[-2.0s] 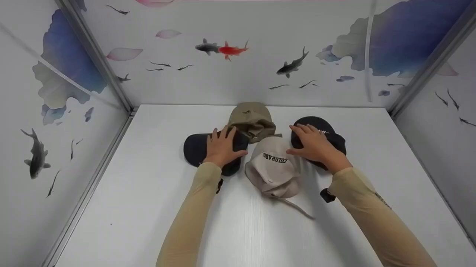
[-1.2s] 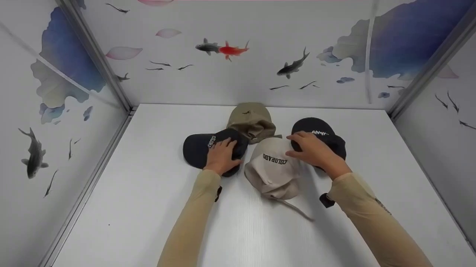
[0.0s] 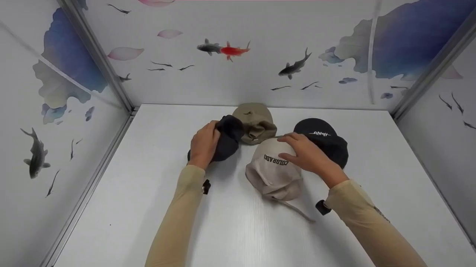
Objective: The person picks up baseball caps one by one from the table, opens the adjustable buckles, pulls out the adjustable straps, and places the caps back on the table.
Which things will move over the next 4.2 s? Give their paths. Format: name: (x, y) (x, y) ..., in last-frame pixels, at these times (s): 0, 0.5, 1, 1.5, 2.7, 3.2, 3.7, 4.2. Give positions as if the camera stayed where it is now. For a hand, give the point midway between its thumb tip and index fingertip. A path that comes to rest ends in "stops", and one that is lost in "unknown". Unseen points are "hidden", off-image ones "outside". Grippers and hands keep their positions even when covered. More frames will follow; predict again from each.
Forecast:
navy baseball cap: (220, 141) (228, 139) (243, 140) (250, 139) (267, 133) stops
left hand: (222, 127) (224, 126) (240, 124) (244, 126) (267, 134) (274, 148) (276, 148) (278, 148)
right hand: (281, 148) (270, 145) (269, 143) (280, 139) (288, 135) (287, 138) (285, 141) (285, 143)

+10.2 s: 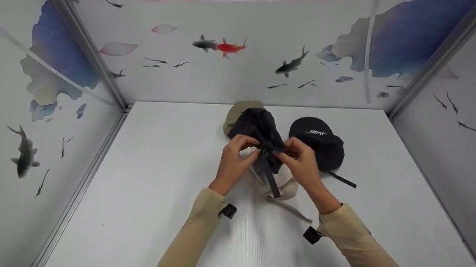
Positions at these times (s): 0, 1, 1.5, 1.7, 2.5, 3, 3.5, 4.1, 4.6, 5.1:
navy baseball cap: (259, 133) (261, 132) (260, 133) (259, 134) (260, 135) (260, 135) (258, 138) (256, 138) (255, 140) (255, 142)
left hand: (263, 148) (269, 148) (265, 148) (261, 147) (254, 151) (251, 148) (238, 146) (231, 146) (230, 147) (229, 157)
right hand: (280, 153) (280, 150) (279, 151) (280, 151) (283, 149) (283, 152) (288, 154) stops

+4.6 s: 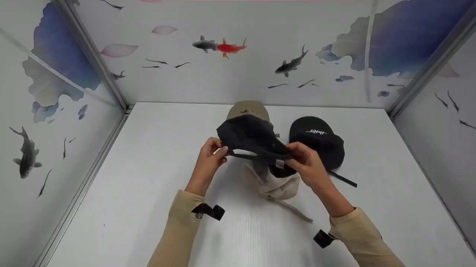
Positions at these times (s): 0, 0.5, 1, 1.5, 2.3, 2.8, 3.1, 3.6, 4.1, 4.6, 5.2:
navy baseball cap: (254, 139) (255, 142) (254, 178) (255, 178) (247, 169) (213, 148) (204, 142) (197, 146) (189, 140) (191, 134) (195, 131)
left hand: (229, 147) (229, 157) (243, 153) (248, 164) (246, 144) (216, 121) (205, 117) (196, 125) (195, 125) (201, 118) (211, 129)
right hand: (288, 157) (289, 157) (282, 159) (283, 159) (287, 158) (284, 160) (282, 162) (282, 165) (282, 167) (280, 169) (274, 175)

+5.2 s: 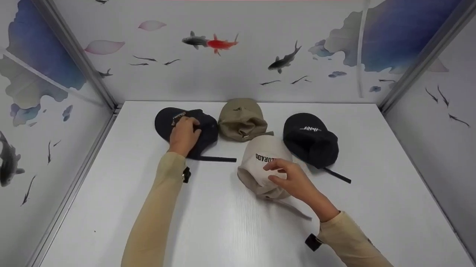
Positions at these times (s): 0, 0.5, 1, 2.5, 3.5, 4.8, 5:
cream Colorado baseball cap: (266, 168) (266, 168) (266, 168) (258, 178) (262, 186) (255, 177) (254, 177)
left hand: (204, 128) (216, 141) (225, 152) (251, 195) (261, 183) (257, 173) (255, 177)
right hand: (270, 174) (267, 181) (267, 185) (270, 164) (265, 166) (267, 190) (267, 188)

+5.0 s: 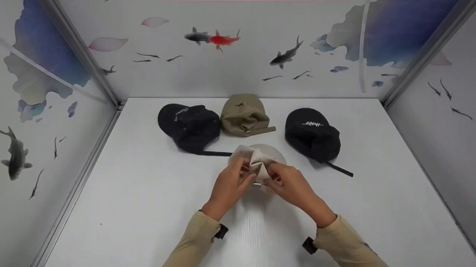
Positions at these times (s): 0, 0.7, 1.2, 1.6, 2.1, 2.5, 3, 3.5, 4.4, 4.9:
cream Colorado baseball cap: (257, 165) (254, 160) (254, 155) (256, 150) (258, 149) (258, 148) (261, 143) stops
left hand: (257, 170) (263, 179) (264, 171) (264, 166) (264, 164) (264, 163) (265, 158) (264, 158) stops
right hand: (270, 181) (271, 170) (271, 165) (270, 163) (269, 164) (270, 164) (270, 160) stops

